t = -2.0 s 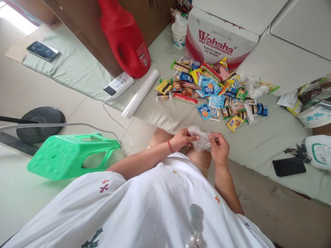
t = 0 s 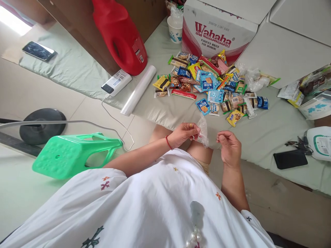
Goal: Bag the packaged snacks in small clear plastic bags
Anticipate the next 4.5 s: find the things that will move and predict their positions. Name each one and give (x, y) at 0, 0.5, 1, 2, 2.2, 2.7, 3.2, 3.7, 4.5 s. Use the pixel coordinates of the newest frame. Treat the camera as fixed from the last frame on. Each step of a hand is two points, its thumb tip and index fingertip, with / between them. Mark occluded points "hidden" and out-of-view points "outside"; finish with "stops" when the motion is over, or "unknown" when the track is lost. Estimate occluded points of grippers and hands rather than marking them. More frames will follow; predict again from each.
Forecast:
clear plastic bag: (203, 131) (207, 135) (208, 141) (200, 131) (197, 126) (195, 129) (200, 132) (197, 130) (199, 128)
left hand: (202, 129)/(198, 134) (205, 131)/(201, 137) (206, 135)/(201, 136) (188, 124)/(184, 124) (179, 115)/(175, 115) (200, 124)/(193, 124) (178, 108)/(176, 117) (177, 111)/(176, 119) (187, 116)/(190, 110)
right hand: (218, 135)/(217, 134) (212, 133)/(211, 136) (218, 131)/(217, 135) (209, 130)/(208, 115) (209, 123)/(207, 122) (198, 127)/(198, 127) (224, 137)/(226, 141) (204, 117)/(206, 116) (218, 111)/(222, 115)

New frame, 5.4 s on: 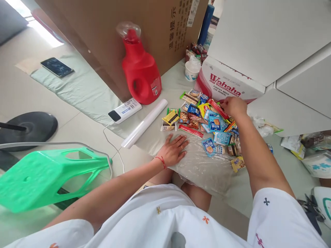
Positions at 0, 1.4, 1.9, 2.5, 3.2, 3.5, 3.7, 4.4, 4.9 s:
clear plastic bag: (203, 165) (204, 166) (201, 168) (207, 175) (197, 166) (199, 166) (205, 174) (208, 164) (206, 161)
long red and green snack packet: (218, 110) hidden (208, 156) (218, 163) (210, 159) (210, 159) (217, 163) (210, 160) (206, 160)
left hand: (186, 153)/(190, 142) (186, 153)/(188, 141) (184, 152)/(184, 141) (222, 156)/(224, 137) (182, 149)/(186, 151) (188, 154)/(196, 150) (206, 169)/(215, 170) (199, 170)/(208, 163) (190, 145)/(189, 142)

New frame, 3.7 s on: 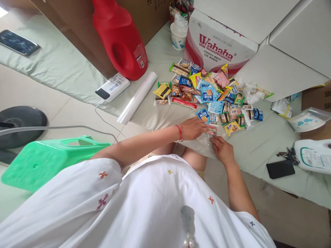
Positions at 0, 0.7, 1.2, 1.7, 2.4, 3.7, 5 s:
clear plastic bag: (201, 141) (203, 132) (201, 130) (197, 127) (203, 131) (207, 128) (209, 134)
long red and green snack packet: (211, 130) (205, 129) (201, 130) (198, 127) (203, 131) (207, 128) (207, 133)
left hand: (200, 134)/(209, 135) (194, 136)/(203, 130) (185, 117)/(184, 114) (191, 124)/(187, 118) (199, 131)/(201, 127) (199, 132)/(205, 128) (217, 120)/(217, 119)
right hand: (214, 143)/(210, 140) (217, 127)/(214, 126) (215, 127)/(214, 122) (204, 134)/(199, 128) (205, 135)/(199, 130) (199, 138)/(200, 128) (215, 139)/(212, 138)

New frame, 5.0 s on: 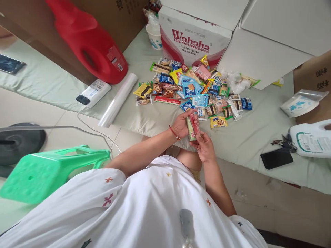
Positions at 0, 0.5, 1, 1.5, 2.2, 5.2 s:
clear plastic bag: (193, 128) (208, 132) hidden hidden hidden hidden
long red and green snack packet: (192, 128) (208, 132) hidden hidden hidden hidden
clear plastic bag: (239, 85) (239, 85) (239, 85) (239, 85) (239, 85) (234, 79)
left hand: (197, 112)/(197, 112) (213, 118)/(212, 118) (162, 112)/(158, 109) (163, 115)/(161, 114) (162, 116)/(162, 115) (150, 122)/(151, 123)
right hand: (197, 133)/(197, 132) (211, 138)/(209, 136) unknown

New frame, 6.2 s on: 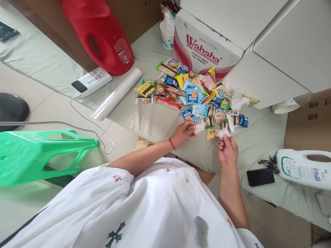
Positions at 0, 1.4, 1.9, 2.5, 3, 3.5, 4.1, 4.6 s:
clear plastic bag: (212, 130) (199, 141) (196, 138) (189, 138) (191, 136) (192, 134) (186, 138) (189, 141)
left hand: (198, 127)/(195, 127) (202, 137)/(196, 139) (185, 124)/(179, 127) (188, 134)/(183, 142) (191, 137)/(185, 142) (192, 137)/(186, 143) (181, 131)/(177, 136) (173, 127)/(168, 131)
right hand: (224, 135)/(227, 140) (204, 143)/(204, 141) (210, 141)/(210, 143) (202, 146)/(202, 150) (195, 147)/(196, 146) (188, 145)/(192, 144) (204, 144)/(206, 144) (208, 144)/(209, 145)

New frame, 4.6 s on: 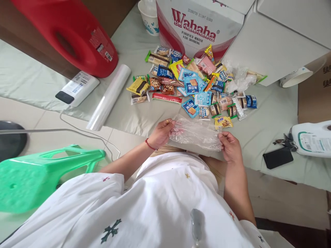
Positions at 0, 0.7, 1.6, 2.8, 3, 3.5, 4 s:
clear plastic bag: (197, 134) (202, 144) (193, 135) (191, 134) (192, 131) (193, 126) (198, 129)
left hand: (178, 122)/(173, 128) (185, 133)/(187, 131) (175, 122)/(169, 127) (176, 105)/(173, 112) (176, 104)/(172, 111) (176, 105)/(173, 111) (178, 107)/(175, 113)
right hand: (218, 134)/(220, 135) (197, 131)/(196, 130) (215, 120)/(217, 125) (214, 127)/(209, 122) (213, 131)/(214, 128) (207, 127)/(210, 122) (221, 133)/(222, 131)

